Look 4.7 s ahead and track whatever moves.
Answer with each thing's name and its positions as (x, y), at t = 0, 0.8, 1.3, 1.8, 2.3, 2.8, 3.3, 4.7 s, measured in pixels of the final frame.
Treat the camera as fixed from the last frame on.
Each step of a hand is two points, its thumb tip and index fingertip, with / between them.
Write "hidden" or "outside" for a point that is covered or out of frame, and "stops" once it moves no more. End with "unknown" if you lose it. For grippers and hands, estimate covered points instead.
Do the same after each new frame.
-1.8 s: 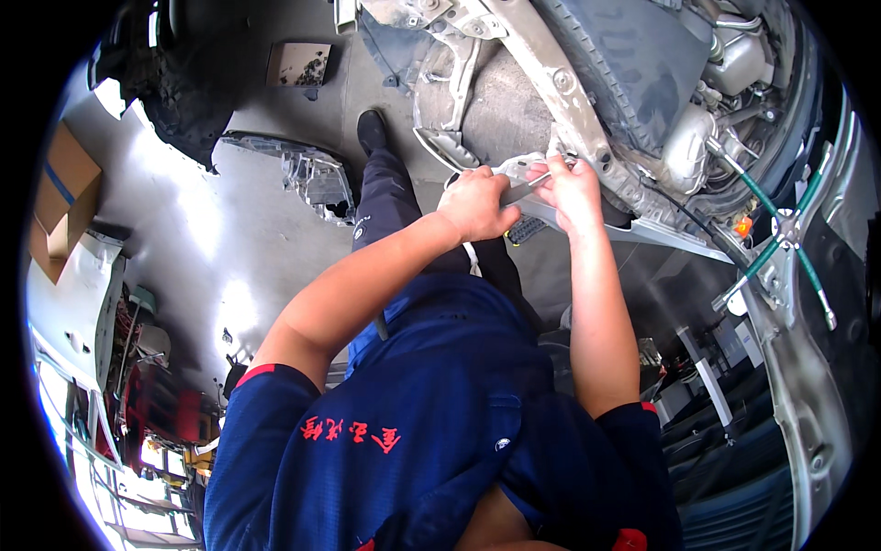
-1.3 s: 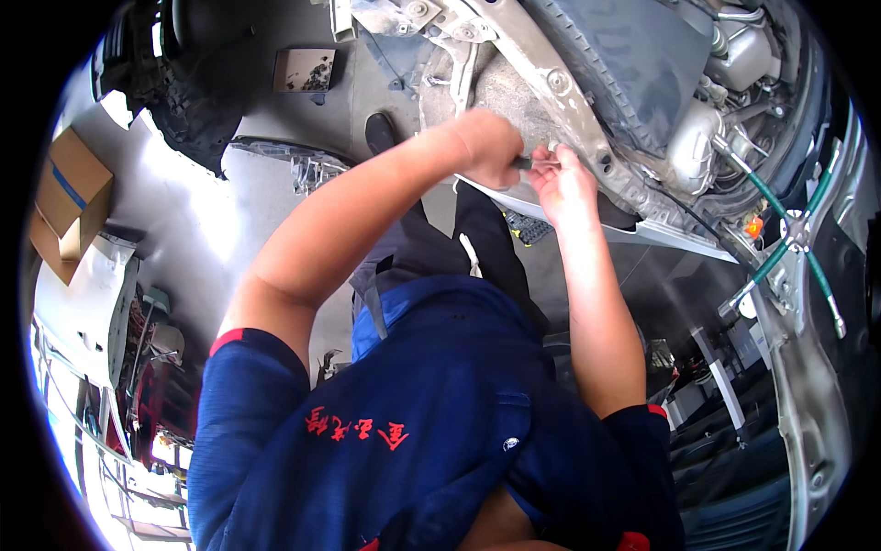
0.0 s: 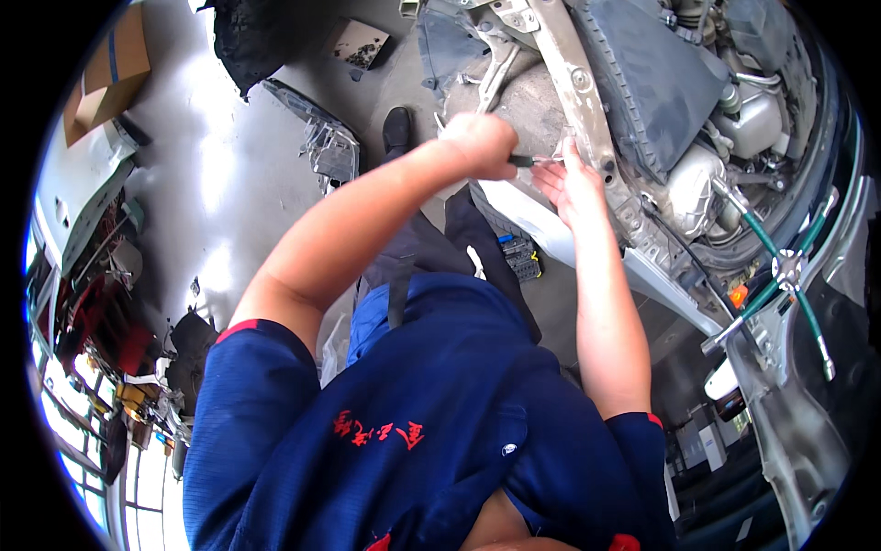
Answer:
green-handled ratchet wrench: (534, 161) (573, 185) (553, 181) (570, 167) (572, 156) (545, 178) (539, 131) (547, 120)
left hand: (506, 166)/(495, 153) (286, 188)/(285, 197) (303, 204)/(303, 210) (283, 228)/(292, 227) (290, 200)/(300, 198) (283, 209)/(293, 208) (313, 219)/(322, 217) (363, 271)/(371, 268)
right hand: (567, 137)/(547, 154) (563, 158)/(567, 166) (566, 149)/(570, 150) (567, 157)/(572, 164) (573, 151)/(578, 148) (563, 141)/(573, 138) (553, 147)/(551, 138) (562, 140)/(560, 125)

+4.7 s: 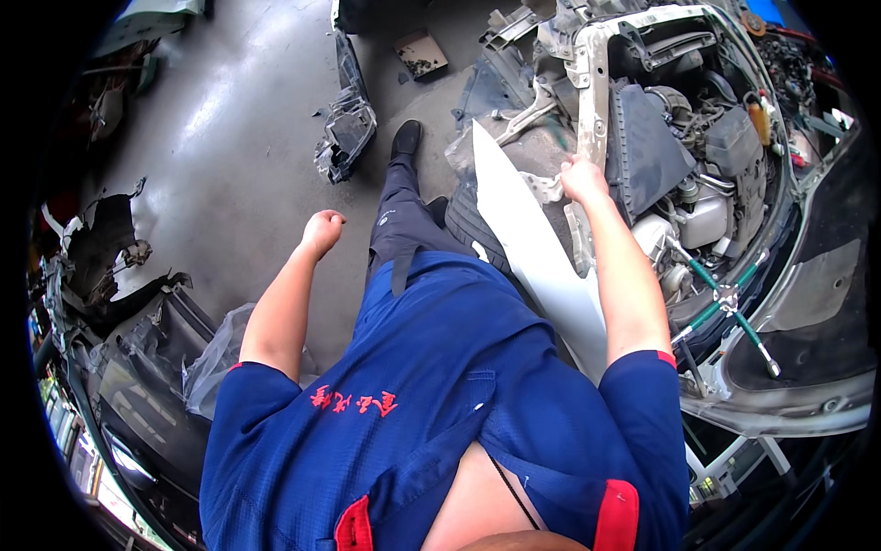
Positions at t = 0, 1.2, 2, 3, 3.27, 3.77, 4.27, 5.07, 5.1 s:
green-handled ratchet wrench: (564, 152) (548, 158) (550, 172) (551, 163) (555, 166) (589, 158) (557, 177) (549, 193) (532, 208)
left hand: (338, 218)/(344, 222) (321, 237)/(328, 237) (250, 140)/(256, 144) (209, 109)/(215, 115) (203, 124)/(210, 129) (229, 90)/(234, 96) (228, 123)/(233, 131) (358, 27)/(355, 37) (354, 30)/(350, 39)
right hand: (571, 167)/(570, 161) (565, 168)/(561, 163) (565, 182)/(558, 179) (566, 175)/(560, 174) (568, 172)/(565, 170) (570, 171)/(571, 169) (570, 170)/(573, 173) (556, 195)/(559, 193) (555, 193)/(557, 190)

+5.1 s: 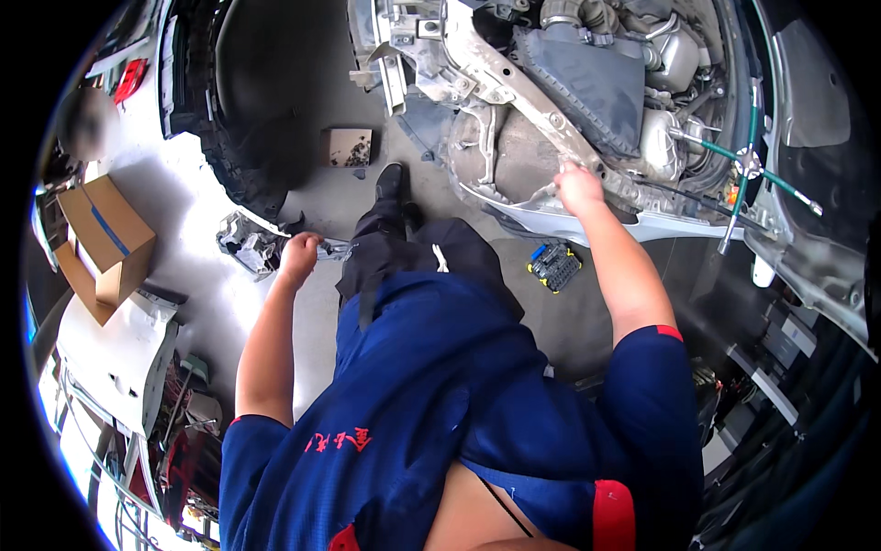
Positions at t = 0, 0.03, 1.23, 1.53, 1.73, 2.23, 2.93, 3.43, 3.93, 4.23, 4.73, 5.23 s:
green-handled ratchet wrench: (559, 182) (560, 208) (562, 165) (562, 149) (553, 164) (564, 163) (567, 166) (577, 149) (552, 160) (577, 157) (572, 158) (553, 176)
small metal bolts: hidden hidden hidden hidden (351, 209) (412, 191) hidden hidden hidden hidden hidden hidden
left hand: (314, 241)/(320, 244) (314, 244)/(320, 247) (323, 258)/(332, 257) (324, 217)/(333, 214) (350, 197)/(360, 193) (394, 148)/(441, 157) (430, 181)/(438, 184) (517, 170)/(525, 168) (560, 179)/(563, 163) (567, 172)/(561, 164) stops

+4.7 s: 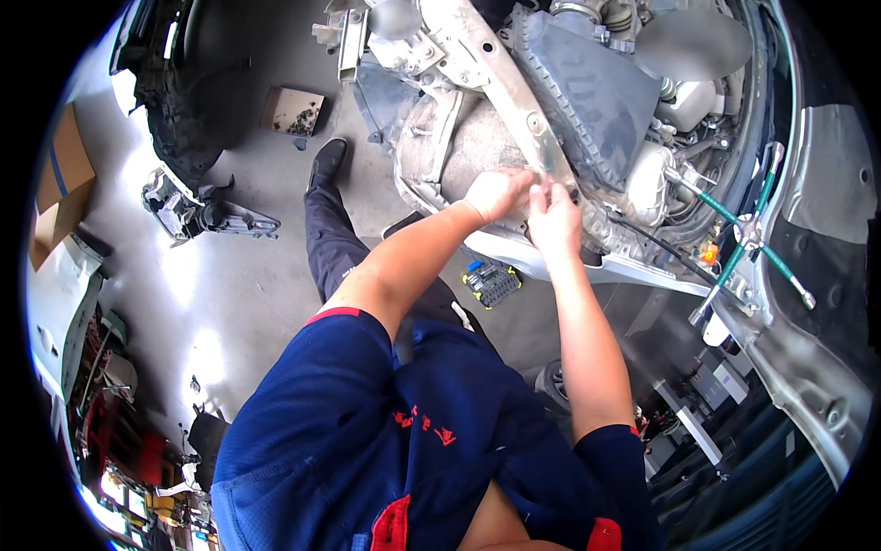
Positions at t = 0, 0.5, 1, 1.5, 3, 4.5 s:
green-handled ratchet wrench: (545, 176) (516, 193) (524, 174) (555, 168) (520, 189) (467, 278)
left hand: (532, 192)/(528, 181) (533, 194)/(533, 181) (527, 197)/(529, 183) (535, 192)/(526, 180) (529, 192)/(522, 180) (392, 240)/(398, 250)
right hand: (538, 190)/(545, 191) (534, 193)/(540, 189) (536, 191)/(549, 193) (542, 198)/(558, 194) (536, 197)/(552, 194) (446, 273)/(453, 269)

